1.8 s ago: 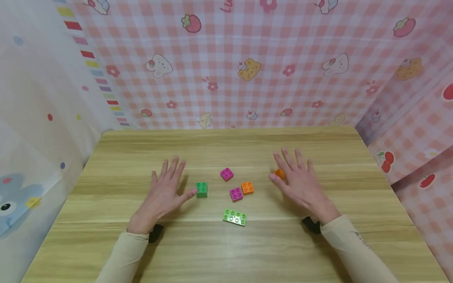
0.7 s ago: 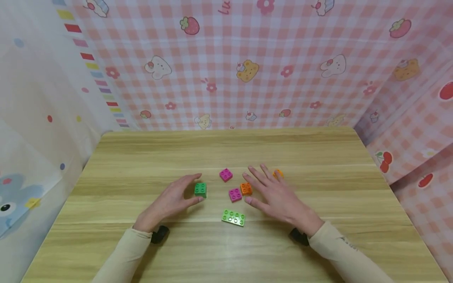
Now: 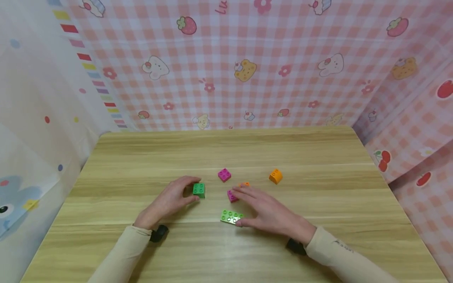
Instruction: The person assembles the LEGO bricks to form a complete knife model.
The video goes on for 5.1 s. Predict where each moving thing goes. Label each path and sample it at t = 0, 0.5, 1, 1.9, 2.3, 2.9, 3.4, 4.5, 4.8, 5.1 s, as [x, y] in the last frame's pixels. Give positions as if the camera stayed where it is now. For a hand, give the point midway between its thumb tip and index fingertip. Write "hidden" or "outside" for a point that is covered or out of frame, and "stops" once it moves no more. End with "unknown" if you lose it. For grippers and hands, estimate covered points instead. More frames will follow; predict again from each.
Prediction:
dark green square brick: [199, 189] [199, 189] [199, 190] [219, 205] [226, 211] [226, 217] stops
lime green long brick: [231, 218] [231, 218] [232, 218] [247, 200] [249, 197] [239, 200] [229, 206] [228, 210] stops
right hand: [232, 205] [229, 215] [232, 214] [245, 199] [247, 196] [238, 198] [228, 204] [227, 209] [233, 191] [230, 191]

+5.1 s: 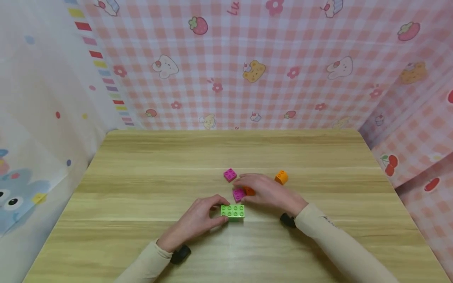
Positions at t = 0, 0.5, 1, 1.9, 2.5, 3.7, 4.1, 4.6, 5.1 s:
lime green long brick: [232, 211] [233, 209] [236, 208] [231, 209] [229, 207] [242, 211] stops
magenta square brick: [239, 194] [242, 192] [243, 191] [238, 205] [236, 206] stops
right hand: [236, 191] [238, 190] [240, 190] [234, 201] [233, 204] [246, 184] [246, 185] [250, 184] [251, 184]

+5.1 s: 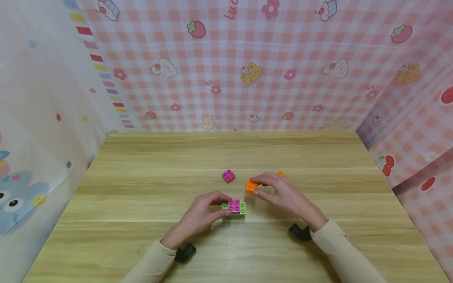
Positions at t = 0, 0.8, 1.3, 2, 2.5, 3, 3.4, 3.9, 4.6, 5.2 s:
orange square brick: [251, 186] [240, 195] [234, 203] stops
right hand: [249, 184] [239, 193] [232, 201] [232, 203] [231, 202] [232, 201] [240, 188] [231, 172] [224, 172] [227, 175]

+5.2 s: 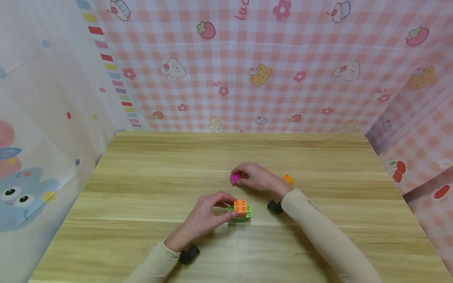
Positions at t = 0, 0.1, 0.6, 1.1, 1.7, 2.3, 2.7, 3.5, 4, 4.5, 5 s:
magenta square brick: [236, 178] [236, 179] [240, 177] [244, 177] [248, 180] [248, 185] [246, 191] [243, 201] stops
right hand: [233, 176] [233, 175] [237, 174] [241, 175] [244, 177] [245, 183] [244, 189] [239, 199] [238, 202] stops

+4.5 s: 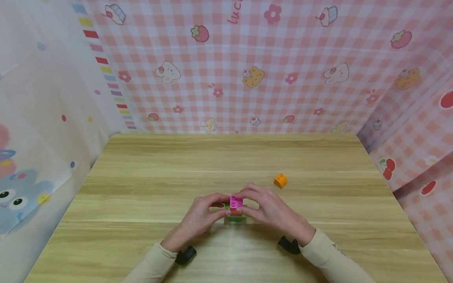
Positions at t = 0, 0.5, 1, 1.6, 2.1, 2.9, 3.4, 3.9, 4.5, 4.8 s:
right hand: [233, 203] [233, 204] [233, 203] [235, 198] [259, 182] [275, 172] [274, 174] [273, 177] [272, 177] [270, 177]

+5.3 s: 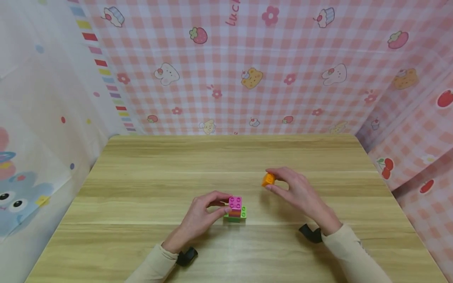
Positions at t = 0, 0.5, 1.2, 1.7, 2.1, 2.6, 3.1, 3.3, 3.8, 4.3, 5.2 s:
orange curved brick: [268, 180] [264, 181] [255, 183] [249, 187] [243, 192] [237, 197] stops
right hand: [264, 178] [259, 179] [252, 179] [246, 185] [239, 190] [233, 196] [229, 199] [229, 200] [231, 200] [230, 198] [232, 202]

